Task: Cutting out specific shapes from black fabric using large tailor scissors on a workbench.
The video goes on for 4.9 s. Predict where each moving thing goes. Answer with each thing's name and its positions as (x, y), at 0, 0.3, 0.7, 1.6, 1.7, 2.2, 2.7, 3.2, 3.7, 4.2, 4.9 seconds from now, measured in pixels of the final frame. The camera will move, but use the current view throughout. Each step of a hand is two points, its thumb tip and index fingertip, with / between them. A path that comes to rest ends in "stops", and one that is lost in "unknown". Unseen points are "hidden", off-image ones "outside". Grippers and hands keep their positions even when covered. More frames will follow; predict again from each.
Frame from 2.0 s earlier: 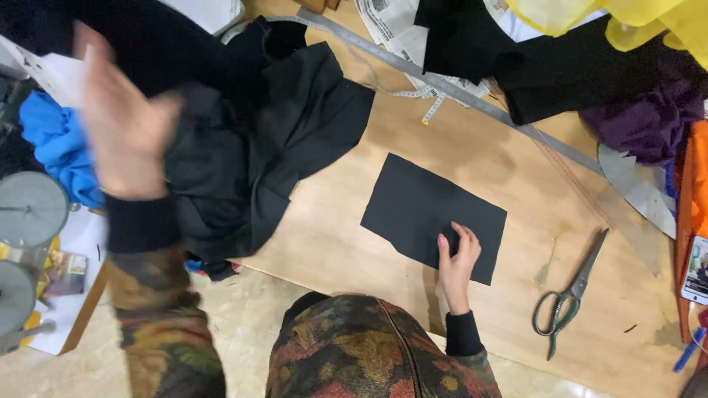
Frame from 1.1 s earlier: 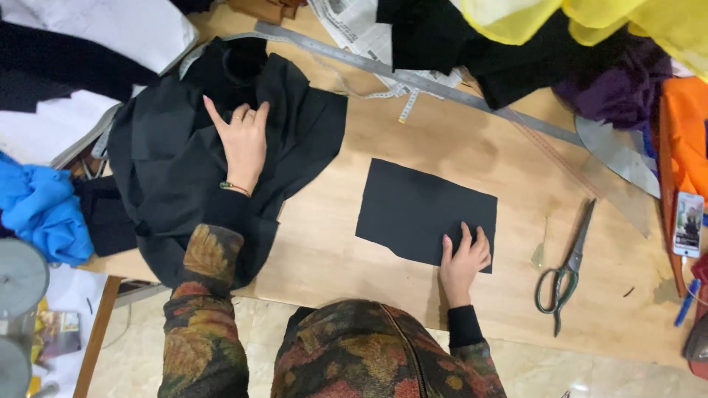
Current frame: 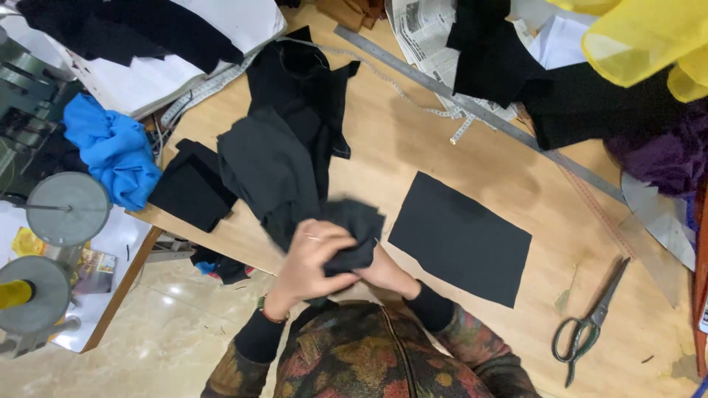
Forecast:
chalk-marked black fabric piece: (301, 94) (301, 94) (301, 94) (301, 94) (306, 106) (341, 152) (383, 176) (384, 177) (383, 169) (371, 168) (382, 165)
large crumpled dark gray cloth: (293, 199) (332, 179) outside (424, 35) stops
small black fabric scrap: hidden hidden hidden hidden hidden hidden hidden hidden hidden (456, 189) (587, 169)
left hand: (353, 273)/(346, 243) (249, 211)/(236, 201) (289, 205)/(274, 189) (287, 170)/(274, 158) (277, 166)/(269, 163) (262, 186)/(257, 183) (255, 191)/(241, 193) (317, 201)/(318, 197) (291, 158)/(291, 149) (339, 194)/(329, 177) (335, 186)/(324, 167)
right hand: (342, 250)/(349, 199) (388, 147)/(374, 116) (423, 84)/(455, 53) (438, 166)/(461, 156) (372, 161)/(386, 146) (407, 180)/(409, 178) (475, 248)/(483, 239) (438, 217)/(444, 218) (449, 219)/(462, 216) (462, 183)/(462, 174) (429, 237)/(434, 234)

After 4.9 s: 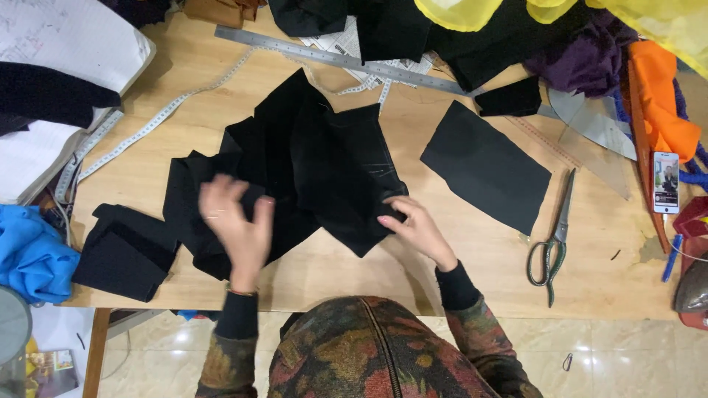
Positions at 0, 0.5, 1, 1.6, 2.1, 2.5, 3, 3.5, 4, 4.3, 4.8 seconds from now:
chalk-marked black fabric piece: (290, 177) (292, 179) (290, 185) (281, 194) (250, 185) (234, 168) (241, 174) (271, 202) (308, 153) (301, 169) (311, 183)
left hand: (269, 202)/(248, 188) (261, 227)/(257, 213) (338, 243)/(322, 199) (299, 251)/(287, 235) (131, 199)/(73, 193) (241, 212)/(240, 188) (291, 234)/(287, 212) (292, 237)/(302, 219) (208, 163)/(229, 151) (259, 237)/(264, 228) (299, 251)/(280, 248)
right hand: (381, 218)/(386, 213) (425, 181)/(418, 174) (357, 278)/(356, 245) (384, 193)/(400, 175) (383, 143)/(381, 143) (333, 88)/(325, 72) (357, 148)/(372, 133) (410, 216)/(409, 203) (448, 149)/(458, 136) (419, 206)/(429, 193) (425, 241)/(430, 225)

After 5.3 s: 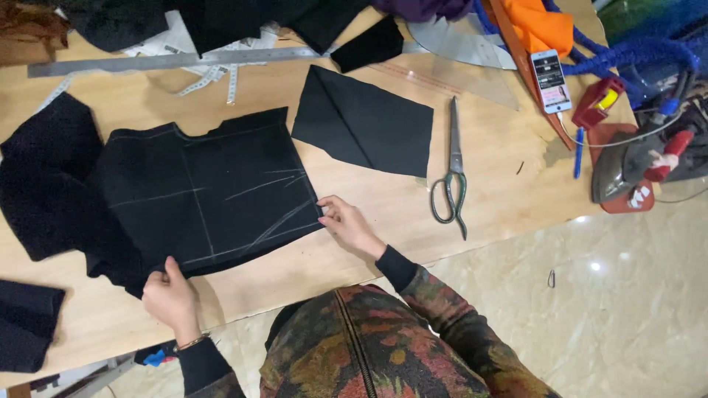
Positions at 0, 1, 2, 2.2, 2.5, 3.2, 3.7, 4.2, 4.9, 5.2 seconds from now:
chalk-marked black fabric piece: (171, 193) (172, 193) (168, 200) (163, 200) (167, 200) (162, 205) (165, 208) (168, 208) (177, 206) (176, 202)
left hand: (168, 259)/(174, 285) (180, 265)/(189, 275) (188, 268)/(183, 262) (175, 254)/(165, 247) (183, 262)/(172, 253) (180, 275)/(169, 260) (189, 269)/(185, 271) (196, 269)/(180, 264) (185, 267)/(187, 265) (181, 267)/(183, 264)
right hand: (320, 218)/(318, 206) (318, 214)/(317, 209) (316, 211)/(314, 204) (314, 205)/(311, 200) (321, 218)/(318, 213) (323, 221)/(319, 214) (323, 225)/(320, 219) (318, 210)/(316, 206) (282, 143)/(289, 137) (287, 143)/(295, 137)

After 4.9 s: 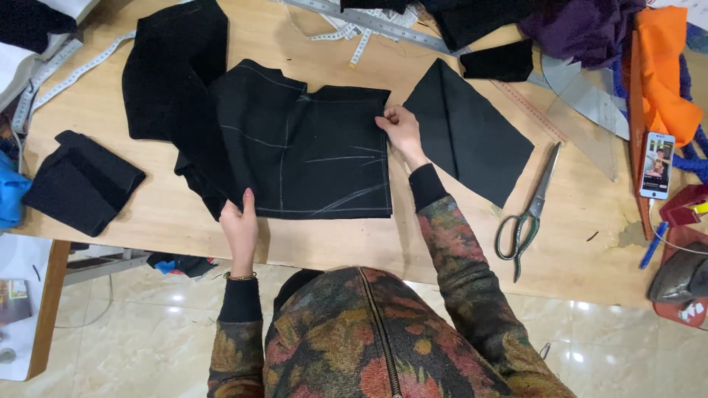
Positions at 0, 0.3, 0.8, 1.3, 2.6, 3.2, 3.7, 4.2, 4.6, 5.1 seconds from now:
chalk-marked black fabric piece: (261, 138) (263, 134) (262, 137) (262, 138) (258, 136) (267, 122) stops
left hand: (245, 197)/(247, 196) (245, 195)/(245, 193) (264, 201)/(246, 187) (262, 205)/(237, 185) (363, 190)/(352, 162) (292, 167)/(285, 137) (286, 183)/(272, 156) (331, 215)/(327, 184) (331, 220)/(326, 187) (371, 243)/(363, 207)
right hand: (376, 119)/(383, 116) (382, 121)/(390, 119) (380, 193)/(388, 167) (380, 198)/(386, 177) (388, 193)/(394, 175) (334, 189)/(335, 161) (351, 184)/(357, 156) (354, 173)/(357, 143) (348, 196)/(346, 166) (499, 208)/(525, 187)

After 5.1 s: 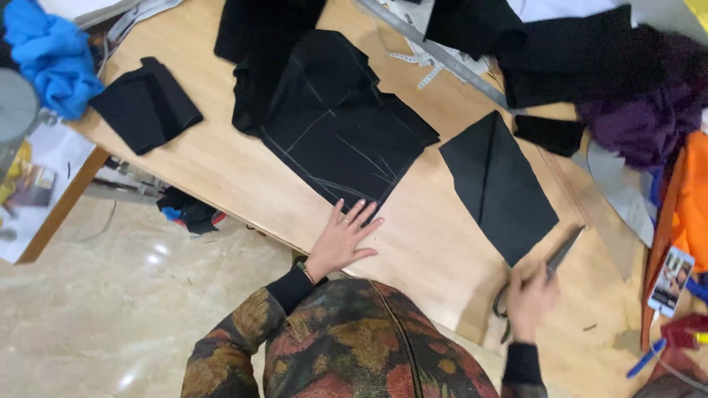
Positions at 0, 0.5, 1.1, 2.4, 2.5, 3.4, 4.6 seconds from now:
large tailor scissors: (540, 276) (544, 287) (530, 264) (446, 237) (445, 235) (443, 242) (443, 247)
left hand: (379, 254)/(384, 218) (409, 270)/(415, 236) (378, 245)/(377, 232) (377, 232)/(367, 225) (376, 232)/(368, 225) (383, 234)/(372, 223) (370, 235)/(364, 218)
right hand: (508, 267)/(540, 255) (523, 308)/(546, 302) (511, 288)/(516, 266) (462, 240)/(435, 239) (455, 239)/(430, 231) (456, 253)/(434, 237) (455, 259)/(435, 242)

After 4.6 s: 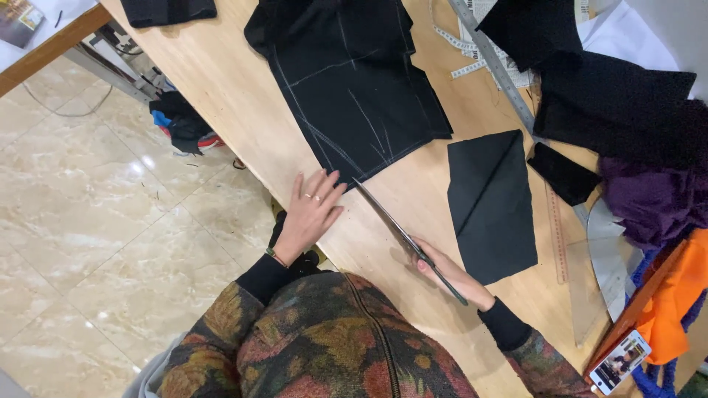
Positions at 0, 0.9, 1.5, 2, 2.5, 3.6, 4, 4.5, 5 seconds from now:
large tailor scissors: (408, 239) (394, 212) (395, 209) (384, 197) (388, 195) (376, 177) (376, 175) (374, 169) (367, 166)
left hand: (341, 203)/(341, 183) (342, 205)/(340, 190) (342, 204)/(340, 189) (342, 203)/(340, 189) (342, 202)/(340, 188) (327, 172)/(317, 153) stops
right hand: (415, 257)/(404, 235) (407, 229)/(394, 211) (404, 223)/(393, 216) (389, 205)/(379, 204) (394, 205)/(393, 218) (378, 184)/(386, 198) (375, 180)/(382, 193) (372, 176)/(382, 188) (364, 171)/(381, 187)

